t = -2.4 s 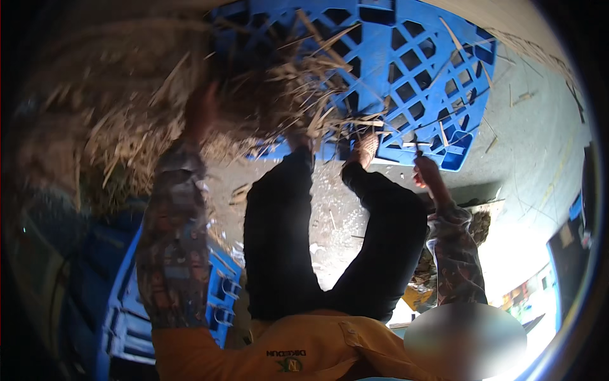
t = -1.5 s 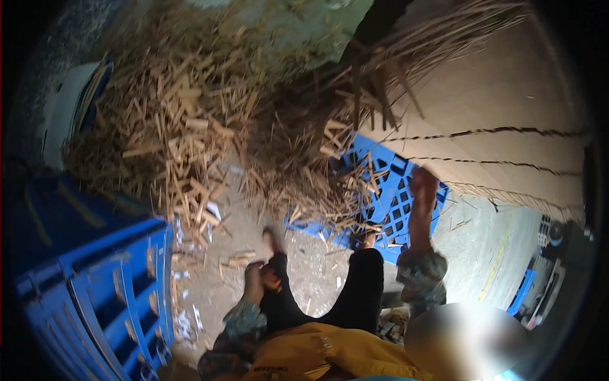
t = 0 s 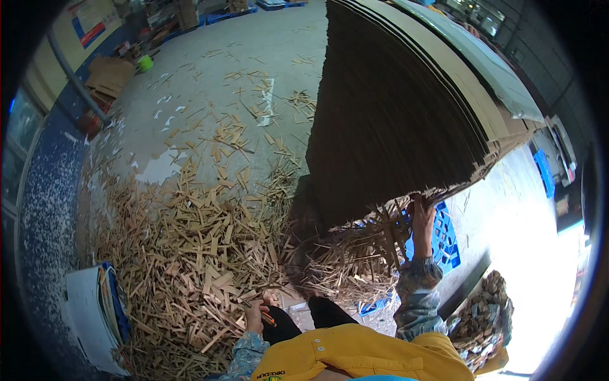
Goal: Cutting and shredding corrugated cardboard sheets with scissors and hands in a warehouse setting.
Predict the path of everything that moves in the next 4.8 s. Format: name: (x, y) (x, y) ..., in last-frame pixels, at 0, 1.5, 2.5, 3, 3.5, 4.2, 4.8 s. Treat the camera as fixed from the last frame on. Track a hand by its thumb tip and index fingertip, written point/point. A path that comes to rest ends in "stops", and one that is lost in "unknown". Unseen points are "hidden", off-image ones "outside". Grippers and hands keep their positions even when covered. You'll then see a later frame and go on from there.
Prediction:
orange-handled pliers: (267, 317) (240, 294) hidden hidden hidden (244, 279) (373, 297)
left hand: (260, 301)/(263, 303) (238, 278)/(241, 284) (215, 292)/(214, 300) (218, 296)/(216, 305) (214, 299)/(213, 305) (242, 253)/(246, 261) (371, 243)/(396, 234)
right hand: (419, 195)/(413, 206) (397, 193)/(402, 180) (428, 179)/(441, 181) (408, 181)/(428, 164) (420, 181)/(434, 162) (355, 227)/(363, 212) (360, 305)/(362, 301)

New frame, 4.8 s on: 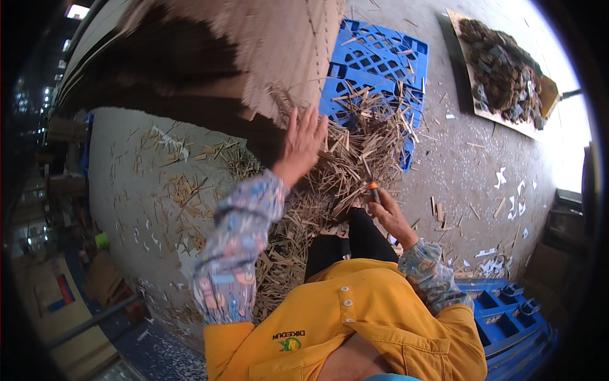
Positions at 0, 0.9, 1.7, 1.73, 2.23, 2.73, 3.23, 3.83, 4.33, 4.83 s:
orange-handled pliers: (372, 186) (365, 218) (372, 229) (372, 229) (361, 211) (363, 222) (358, 223) (318, 174) (291, 210) (297, 189)
bundle of cardboard strips: hidden (324, 141) (331, 138) (331, 139) (294, 199) hidden hidden hidden hidden hidden
bundle of cardboard strips: hidden hidden hidden hidden (346, 138) (350, 143) (328, 166) hidden hidden hidden
rectangular cardboard offcut: hidden hidden hidden hidden hidden hidden hidden (215, 126) (258, 205) hidden
rectangular cardboard offcut: hidden hidden hidden hidden hidden hidden hidden hidden (227, 135) (257, 190)
left hand: (316, 148)/(322, 117) (262, 248)/(257, 233) (309, 134)/(308, 131) (309, 137)/(306, 137) (296, 231)/(295, 225) (329, 145)/(338, 136) (309, 181)/(308, 180) (272, 306)/(266, 300) (296, 277)/(293, 274) (293, 271)/(290, 270)
right hand: (369, 206)/(368, 200) (361, 233)/(363, 235) (368, 237)/(367, 239) (368, 237)/(367, 239) (359, 220)/(359, 223) (360, 229)/(360, 230) (355, 230)/(353, 231) (319, 184)/(319, 180) (300, 214)/(299, 212) (306, 195)/(305, 193)

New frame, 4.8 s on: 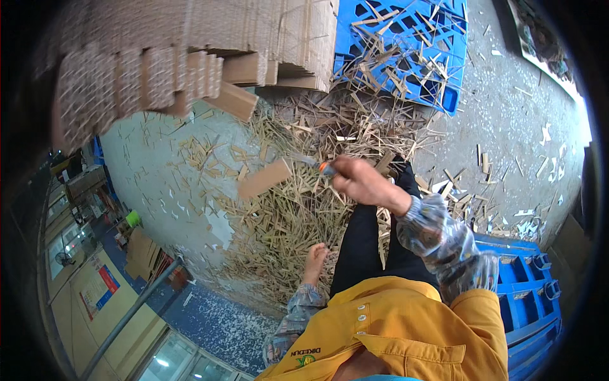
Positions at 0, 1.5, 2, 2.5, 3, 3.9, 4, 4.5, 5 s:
orange-handled pliers: (322, 167) (311, 143) (287, 144) (293, 135) (259, 102) (343, 120) (363, 116) (329, 95) (326, 103)
left hand: (325, 249)/(323, 244) (311, 250)/(311, 244) (310, 248)/(311, 243) (309, 245)/(310, 240) (311, 245)/(312, 240) (311, 245)/(312, 239) (314, 242)/(313, 236) (360, 226)/(349, 215) (363, 226)/(352, 219)
right hand: (336, 176)/(334, 171) (329, 173)/(328, 166) (313, 181)/(312, 170) (318, 175)/(310, 164) (301, 157)/(305, 149) (369, 151)/(370, 149) (372, 137)/(376, 144) (332, 104)/(337, 109) (330, 116)/(332, 121)

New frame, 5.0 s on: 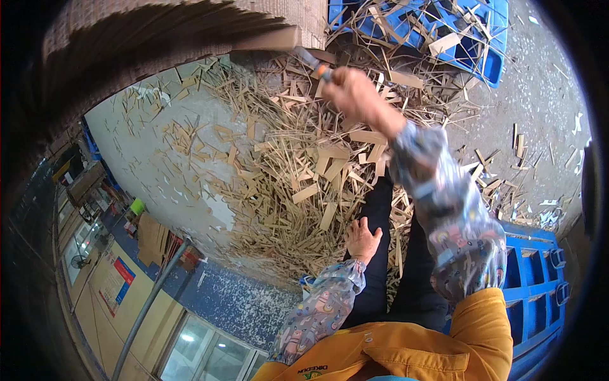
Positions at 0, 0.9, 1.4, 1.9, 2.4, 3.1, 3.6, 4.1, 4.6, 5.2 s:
orange-handled pliers: (320, 69) (321, 60) (321, 72) (314, 96) (319, 106) (332, 65) (329, 57) (337, 56) (334, 58) (329, 67)
right hand: (327, 90)/(332, 96) (329, 80)/(331, 81) (330, 92)/(334, 87) (329, 112)/(336, 108) (332, 118)/(335, 109) (335, 76)/(344, 83) (331, 67)/(337, 71) (340, 66)/(344, 68) (335, 66)/(341, 67) (330, 79)/(333, 77)

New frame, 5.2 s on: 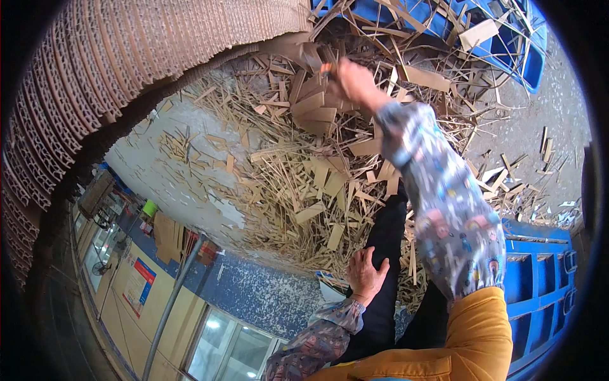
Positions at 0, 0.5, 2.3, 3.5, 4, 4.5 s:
orange-handled pliers: (324, 67) (328, 54) hidden outside outside (378, 5)
right hand: (327, 84)/(331, 80) (332, 67)/(338, 64) (509, 145)/(506, 144) (324, 0)/(335, 8) (327, 1)/(337, 10) (379, 12)/(390, 24)

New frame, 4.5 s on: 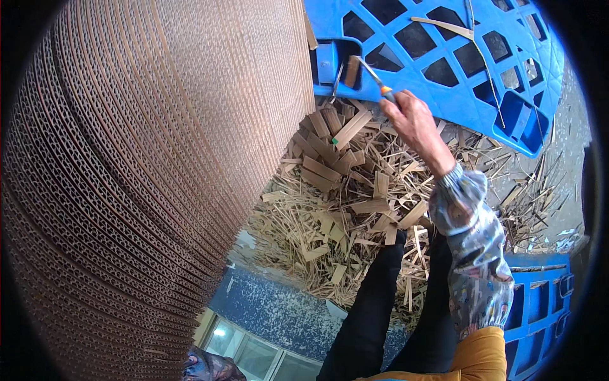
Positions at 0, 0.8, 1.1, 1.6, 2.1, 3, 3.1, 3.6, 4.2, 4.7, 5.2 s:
orange-handled pliers: (384, 90) (345, 25) (324, 24) (322, 29) (330, 27) (325, 32) (324, 34) (365, 57) (535, 181) (477, 318) (542, 318)
right hand: (384, 102)/(394, 110) (348, 34)/(355, 47) (322, 30)/(333, 38) (320, 38)/(328, 44) (327, 33)/(337, 50) (325, 25)/(321, 42) (326, 27)/(322, 45) (368, 65)/(360, 80) (532, 174)/(522, 184) (473, 321)/(469, 324) (539, 321)/(531, 323)

